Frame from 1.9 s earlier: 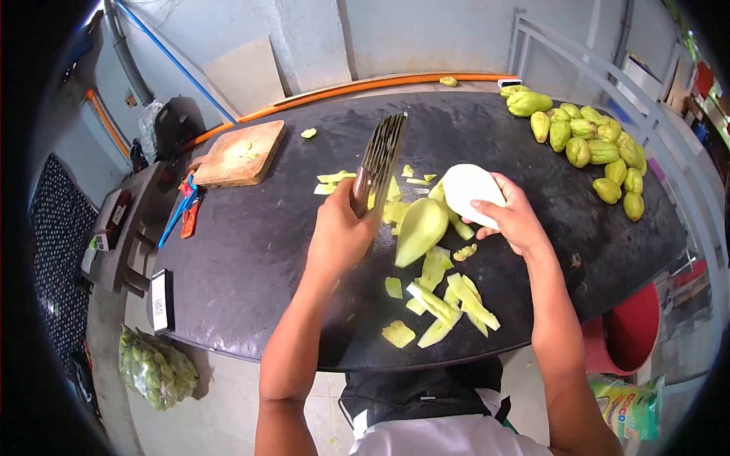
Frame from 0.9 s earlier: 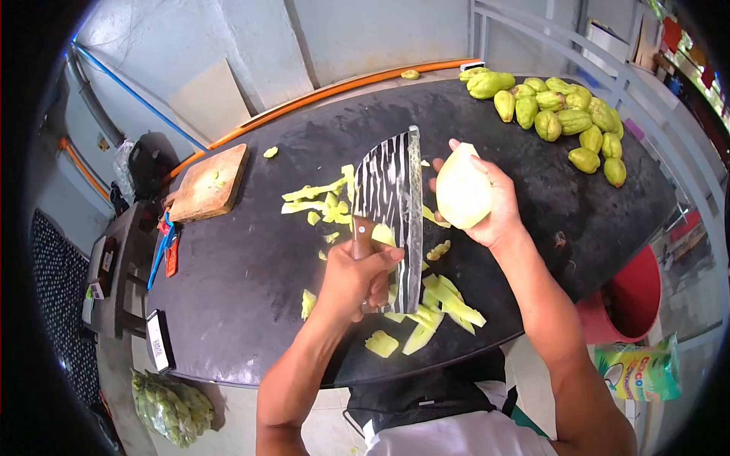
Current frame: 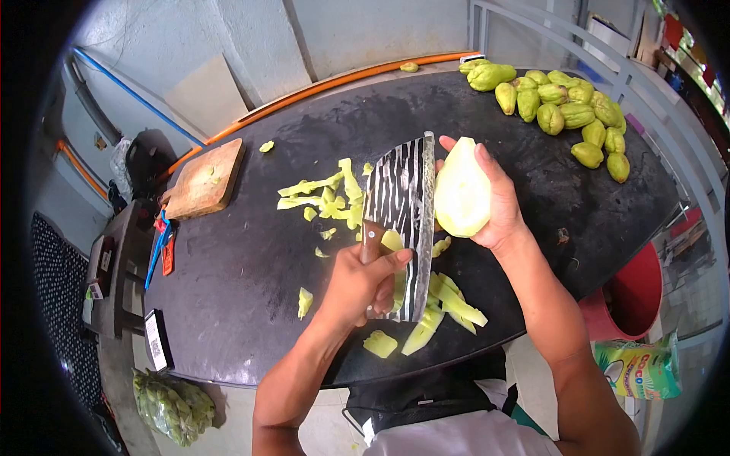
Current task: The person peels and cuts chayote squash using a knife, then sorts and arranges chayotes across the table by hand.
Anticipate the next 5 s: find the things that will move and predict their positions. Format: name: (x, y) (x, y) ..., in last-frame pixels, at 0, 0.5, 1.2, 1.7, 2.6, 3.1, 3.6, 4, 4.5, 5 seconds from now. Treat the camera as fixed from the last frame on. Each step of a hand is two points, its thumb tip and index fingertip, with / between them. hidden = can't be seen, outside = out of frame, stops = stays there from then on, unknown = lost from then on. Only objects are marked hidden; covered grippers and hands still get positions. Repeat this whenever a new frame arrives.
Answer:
striped cleaver with wooden handle: (399, 213) (405, 216) (415, 212) (414, 213) (431, 218) (400, 212) (374, 187) (401, 208) stops
peeled chayote half: (462, 189) (456, 194) (455, 194) (462, 198) (475, 182) (481, 174) (468, 183) (461, 190) (455, 199) (454, 203)
left hand: (408, 251)/(387, 273) (411, 253)/(392, 276) (425, 254)/(405, 273) (422, 256)/(400, 276) (437, 260)/(413, 279) (402, 249)/(398, 241) (375, 220)/(370, 225) (403, 252)/(394, 258) stops
right hand: (480, 146)/(442, 143) (465, 150)/(440, 146) (454, 158)/(429, 162) (481, 147)/(454, 149) (436, 166)/(433, 172) (509, 134)/(495, 142) (507, 134)/(459, 141) (481, 142)/(441, 144) (480, 145)/(433, 153) (476, 149)/(426, 156)

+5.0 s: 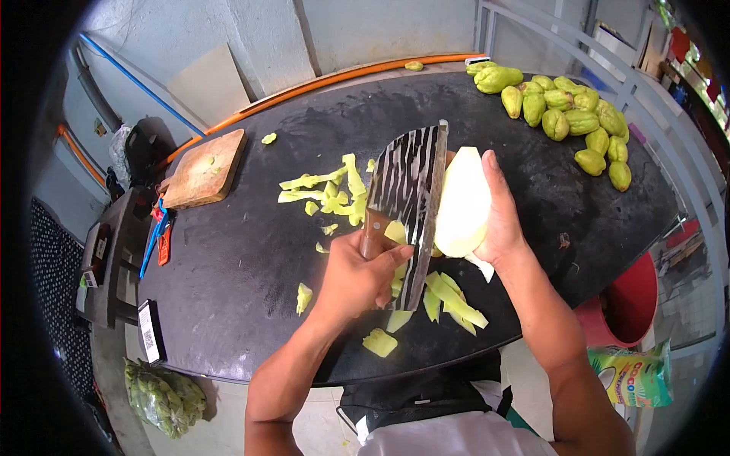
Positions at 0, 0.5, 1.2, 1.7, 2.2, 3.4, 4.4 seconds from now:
striped cleaver with wooden handle: (407, 203) (411, 205) (416, 210) (399, 180) (406, 192) (409, 201) (415, 205)
peeled chayote half: (462, 203) (468, 199) (467, 198) (457, 164) (459, 178) (460, 185) (460, 190)
left hand: (410, 249)/(397, 257) (411, 255)/(398, 260) (417, 257)/(403, 263) (402, 221)/(388, 231) (417, 235)/(400, 253) (417, 240)/(395, 257) (422, 243)/(400, 258)
right hand: (487, 150)/(435, 155) (487, 145)/(448, 153) (476, 153)/(448, 156) (466, 114)/(436, 124) (460, 141)/(437, 134) (456, 146)/(443, 148) (439, 168)/(434, 157)

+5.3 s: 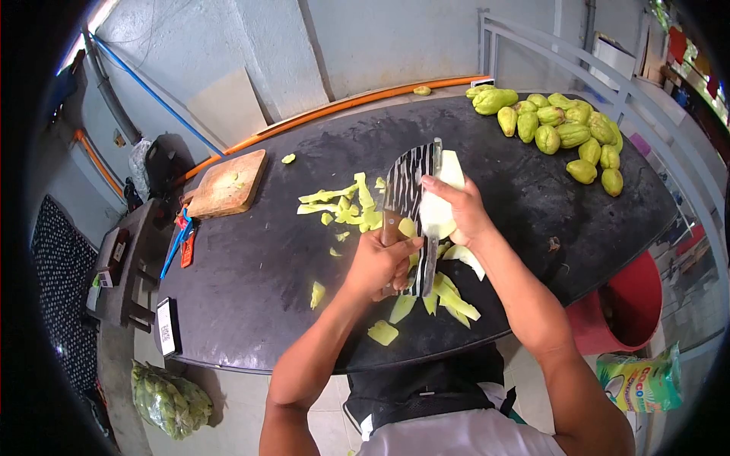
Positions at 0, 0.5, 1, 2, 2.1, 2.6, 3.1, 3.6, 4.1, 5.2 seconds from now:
striped cleaver with wooden handle: (412, 205) (412, 203) (412, 201) (476, 217) (476, 217) (470, 213) (472, 207) (456, 195) (425, 187) (372, 188)
peeled chayote half: (443, 196) (440, 196) (437, 197) (470, 185) (470, 185) (459, 187) (461, 186) (445, 187) (452, 193) (654, 252)
left hand: (420, 238)/(400, 254) (424, 237)/(404, 255) (419, 235)/(404, 245) (447, 267)/(444, 227) (447, 267)/(442, 227) (445, 265)/(440, 227) (445, 261)/(441, 225) (433, 247)/(426, 219) (410, 233)/(400, 208) (365, 222)/(360, 204)
right hand: (425, 182)/(424, 176) (424, 177)/(426, 175) (423, 178)/(422, 176) (513, 168)/(475, 161) (505, 168)/(477, 162) (486, 166)/(464, 165) (491, 169)/(464, 164) (467, 163)/(438, 170) (482, 143)/(430, 166) (672, 237)/(663, 227)

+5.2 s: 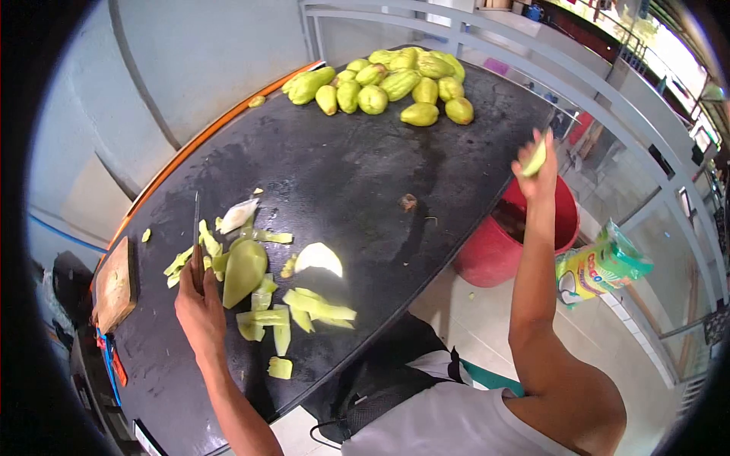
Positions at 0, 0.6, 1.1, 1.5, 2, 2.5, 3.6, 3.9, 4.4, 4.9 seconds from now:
striped cleaver with wooden handle: (197, 239) (179, 234) (175, 243) (171, 253) (151, 231) (194, 237) (213, 237) (215, 238) (231, 232) (198, 235)
peeled chayote half: (244, 270) (244, 270) (243, 271) (252, 276) (246, 193) (260, 205) (261, 208) (266, 198) stops
left hand: (205, 275)/(196, 260) (190, 269)/(188, 271) (190, 275)/(182, 271) (185, 272)/(172, 262) (172, 260)/(172, 254) (219, 272)/(217, 276) (236, 274)/(232, 280) (238, 277)/(234, 281) (253, 278)/(250, 276) (220, 271)/(219, 279)
right hand: (549, 136)/(534, 130) (529, 124)/(543, 115) (245, 274)/(213, 251) (255, 284)/(227, 260) (226, 204)/(219, 204) (232, 177)/(218, 196) (233, 164)/(208, 194) (239, 158)/(221, 177) (227, 174)/(211, 202) (246, 148)/(225, 177)

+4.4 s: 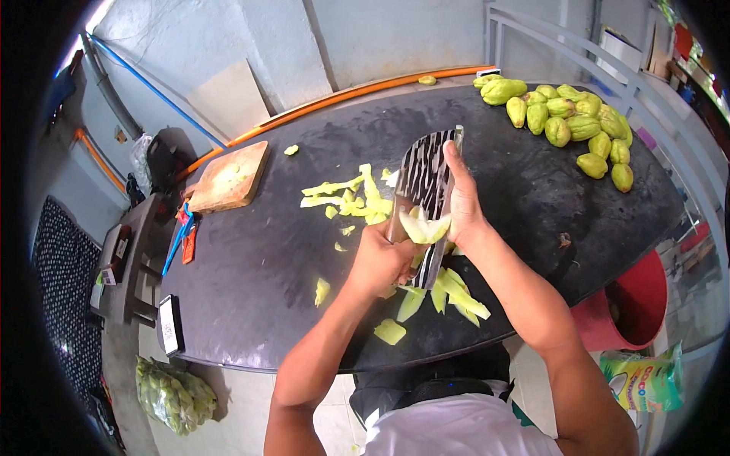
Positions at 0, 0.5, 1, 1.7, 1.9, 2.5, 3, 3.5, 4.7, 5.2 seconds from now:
striped cleaver with wooden handle: (425, 192) (388, 179) (394, 181) (399, 188) (397, 186) (398, 181) (475, 204) (472, 202) (381, 190) (396, 171)
peeled chayote half: (451, 175) (448, 174) (446, 177) (437, 190) (431, 190) (430, 191) (466, 171) (468, 171) (562, 159) (621, 314)
left hand: (427, 243)/(422, 240) (394, 221)/(387, 227) (403, 225)/(391, 236) (408, 229)/(391, 244) (411, 227)/(396, 242) (402, 223)/(393, 233) (432, 262)/(441, 219) (432, 262)/(436, 217) (374, 228)/(374, 201) (390, 219)/(383, 206)
right hand: (452, 140)/(419, 156) (474, 126)/(433, 140) (469, 127)/(425, 140) (417, 163)/(412, 164) (410, 174)/(410, 165) (420, 164)/(409, 165) (517, 142)/(463, 132) (515, 153)/(472, 141) (595, 131)/(567, 124) (640, 311)/(630, 307)

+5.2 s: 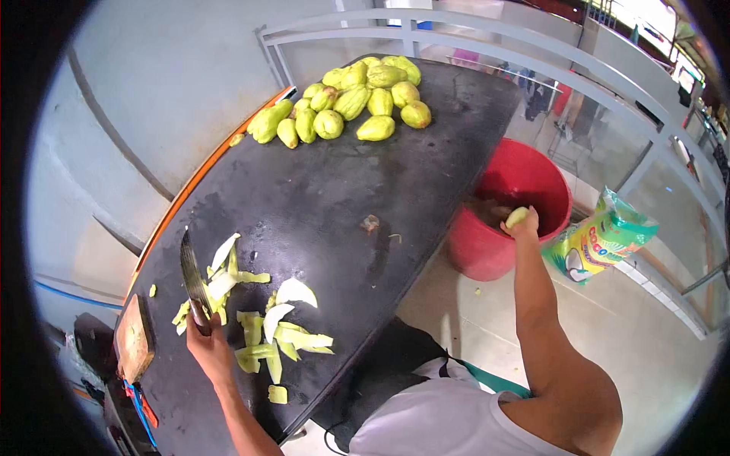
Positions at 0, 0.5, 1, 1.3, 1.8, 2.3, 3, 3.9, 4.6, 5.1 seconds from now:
striped cleaver with wooden handle: (193, 277) (184, 281) (191, 288) (187, 305) (184, 284) (186, 280) (176, 308) (188, 305) (183, 298) (173, 300)
whole green chayote: (375, 129) (375, 129) (327, 153) (318, 181) (318, 181) (295, 195) (251, 261) stops
whole green chayote: (416, 114) (416, 114) (416, 114) (416, 114) (416, 114) (410, 136) (415, 153) (415, 153) (403, 146) (365, 186)
whole green chayote: (380, 103) (380, 103) (380, 103) (380, 103) (380, 103) (345, 186) (325, 207) (325, 207) (373, 240) (296, 294)
whole green chayote: (405, 93) (405, 93) (405, 93) (405, 93) (405, 93) (368, 157) (373, 142) stops
large green chayote: (270, 122) (270, 122) (270, 122) (270, 122) (270, 122) (270, 122) (262, 125) (281, 172) (266, 179) (266, 179)
slim green chayote: (257, 121) (257, 121) (257, 121) (257, 121) (257, 121) (257, 121) (248, 124) (247, 173) (231, 208) (231, 208)
ridged green chayote: (351, 101) (351, 101) (351, 101) (351, 101) (351, 101) (297, 138) (319, 182) stops
whole green chayote: (328, 124) (328, 124) (328, 124) (328, 124) (328, 124) (278, 141) (300, 166) stops
whole green chayote: (306, 125) (306, 125) (306, 125) (306, 125) (306, 125) (284, 125) hidden (323, 143) stops
whole green chayote: (287, 132) (287, 132) (287, 132) (287, 132) (287, 132) (265, 130) (287, 148) stops
whole green chayote: (386, 76) (386, 76) (386, 76) (386, 76) (388, 79) (327, 167) (341, 188) (341, 188) (349, 225) (297, 235)
left hand: (213, 315)/(204, 308) (205, 322)/(194, 316) (203, 325)/(191, 317) (198, 324)/(187, 318) (199, 318)/(191, 315) (201, 316)/(194, 315) (193, 335)/(184, 334) (200, 336)/(190, 329) (198, 333)/(189, 330) (191, 336)/(182, 334)
right hand: (532, 203)/(521, 206) (397, 100)/(398, 76) (320, 160)/(323, 141) (315, 127)/(321, 112) (372, 73)/(383, 71) (307, 162)/(300, 144) (243, 130)/(244, 108) (244, 182)/(241, 167) (392, 219)/(349, 154) (365, 243)/(354, 155)

